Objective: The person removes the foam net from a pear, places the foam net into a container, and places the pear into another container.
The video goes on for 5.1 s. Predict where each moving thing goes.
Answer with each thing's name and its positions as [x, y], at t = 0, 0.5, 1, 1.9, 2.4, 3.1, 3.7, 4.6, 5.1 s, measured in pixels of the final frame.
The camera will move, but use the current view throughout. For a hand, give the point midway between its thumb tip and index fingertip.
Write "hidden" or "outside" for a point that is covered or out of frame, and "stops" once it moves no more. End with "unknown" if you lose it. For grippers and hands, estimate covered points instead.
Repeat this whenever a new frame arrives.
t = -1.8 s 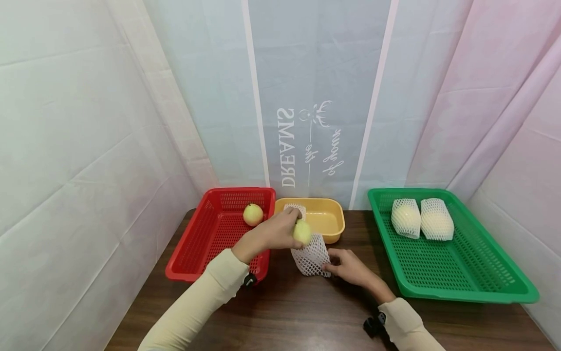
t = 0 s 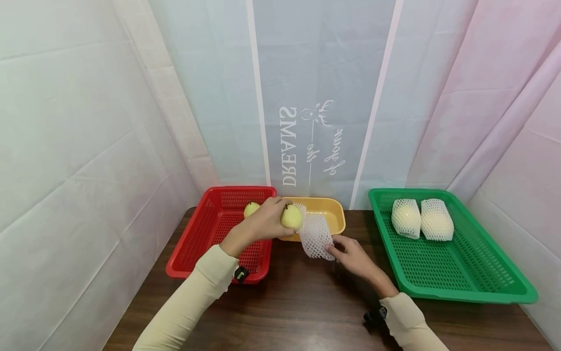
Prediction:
yellow pear: [292, 217] [286, 213] [280, 211] [267, 206] [260, 204] [249, 203] [239, 203] [235, 205] [234, 208]
white foam net: [316, 237] [316, 230] [315, 223] [314, 213] [314, 210] [316, 210] [318, 210] stops
left hand: [297, 219] [292, 215] [286, 212] [273, 207] [266, 204] [255, 203] [245, 202] [239, 203] [239, 207]
right hand: [329, 248] [329, 243] [328, 236] [326, 225] [325, 221] [327, 219] [330, 220] stops

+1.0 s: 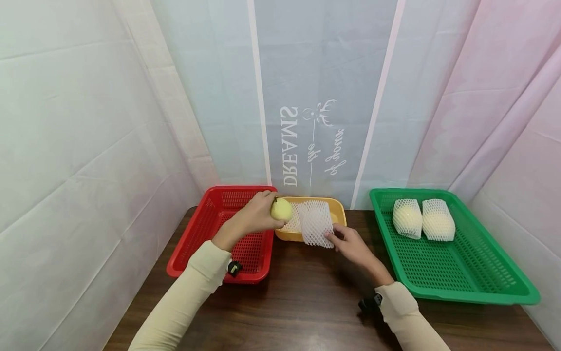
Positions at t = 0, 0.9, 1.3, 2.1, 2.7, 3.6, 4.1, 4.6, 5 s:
yellow pear: [281, 211] [267, 206] [261, 204] [250, 203] [240, 203] [235, 205] [235, 208] [231, 212] [231, 215]
white foam net: [316, 223] [315, 213] [315, 210] [317, 210] [319, 210] [319, 212] [321, 213] stops
left hand: [287, 212] [274, 207] [267, 204] [256, 203] [245, 202] [240, 203] [240, 207] [235, 210] [235, 213]
right hand: [329, 236] [327, 225] [326, 221] [328, 219] [331, 220] [333, 220] [334, 220] [335, 223] [335, 226]

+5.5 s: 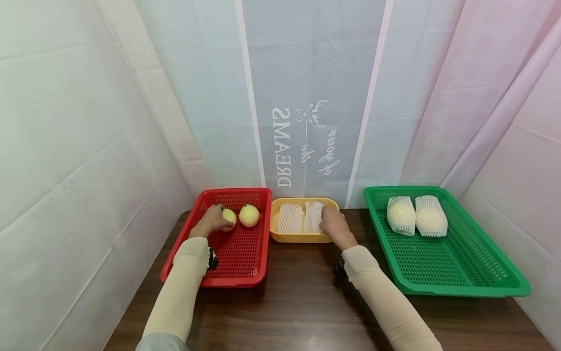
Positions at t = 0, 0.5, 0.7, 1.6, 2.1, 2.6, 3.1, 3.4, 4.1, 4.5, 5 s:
left hand: [231, 217] [230, 217] [230, 216] [233, 207] [235, 204] [240, 203] [248, 203] [252, 202] [267, 202] [276, 204] [289, 205]
right hand: [329, 223] [329, 225] [330, 223] [329, 219] [327, 217] [325, 216] [326, 216] [327, 215] [333, 212] [339, 211] [348, 210]

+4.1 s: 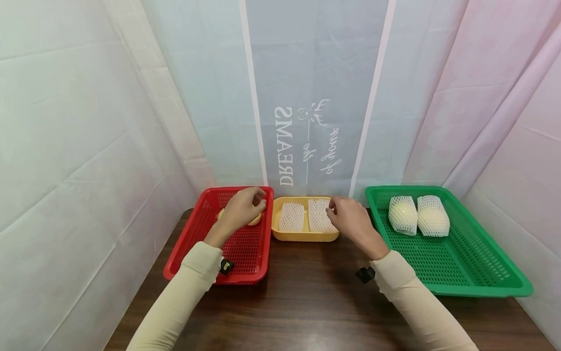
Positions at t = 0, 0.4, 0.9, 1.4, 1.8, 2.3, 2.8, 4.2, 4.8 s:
left hand: [269, 200] [278, 202] [291, 204] [307, 206] [318, 208] [338, 213] [354, 217] [385, 240] [392, 246]
right hand: [335, 211] [340, 210] [349, 209] [359, 208] [367, 207] [377, 204] [386, 204] [406, 208] [412, 210]

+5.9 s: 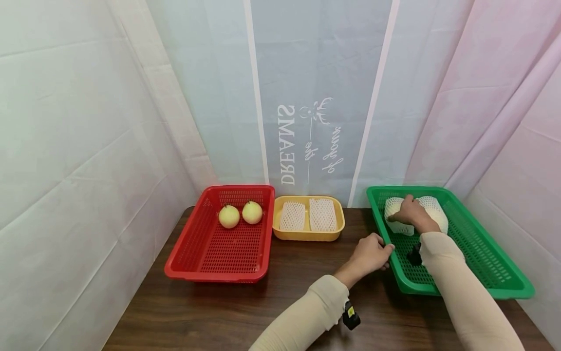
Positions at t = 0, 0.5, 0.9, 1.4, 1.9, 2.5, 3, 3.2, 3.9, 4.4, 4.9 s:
pear wrapped in white foam net: [399, 215] [396, 214] [395, 214] [395, 215] [395, 214] [396, 213] [399, 213] [400, 212] [398, 208] [396, 205] [395, 203]
right hand: [407, 210] [401, 211] [401, 211] [400, 212] [401, 211] [402, 210] [404, 209] [405, 209] [404, 205] [402, 202] [400, 199]

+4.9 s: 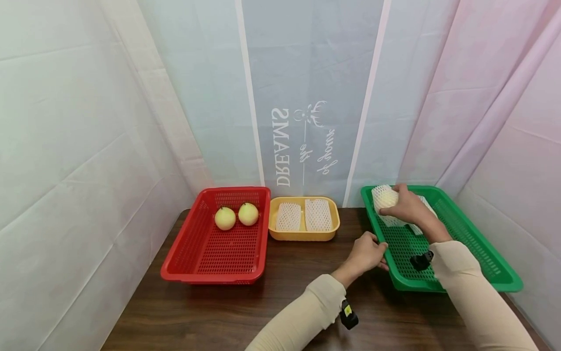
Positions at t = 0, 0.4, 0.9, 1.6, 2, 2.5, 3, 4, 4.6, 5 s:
pear wrapped in white foam net: [387, 204] [385, 203] [382, 203] [372, 202] [365, 201] [355, 204] [347, 206] [324, 210] [315, 213] [312, 215]
left hand: [392, 244] [388, 243] [377, 228] [363, 210] [354, 205] [345, 204] [335, 202] [322, 203] [318, 210] [315, 212]
right hand: [393, 200] [391, 200] [387, 200] [377, 198] [369, 199] [358, 200] [349, 204] [327, 210] [320, 215] [318, 217]

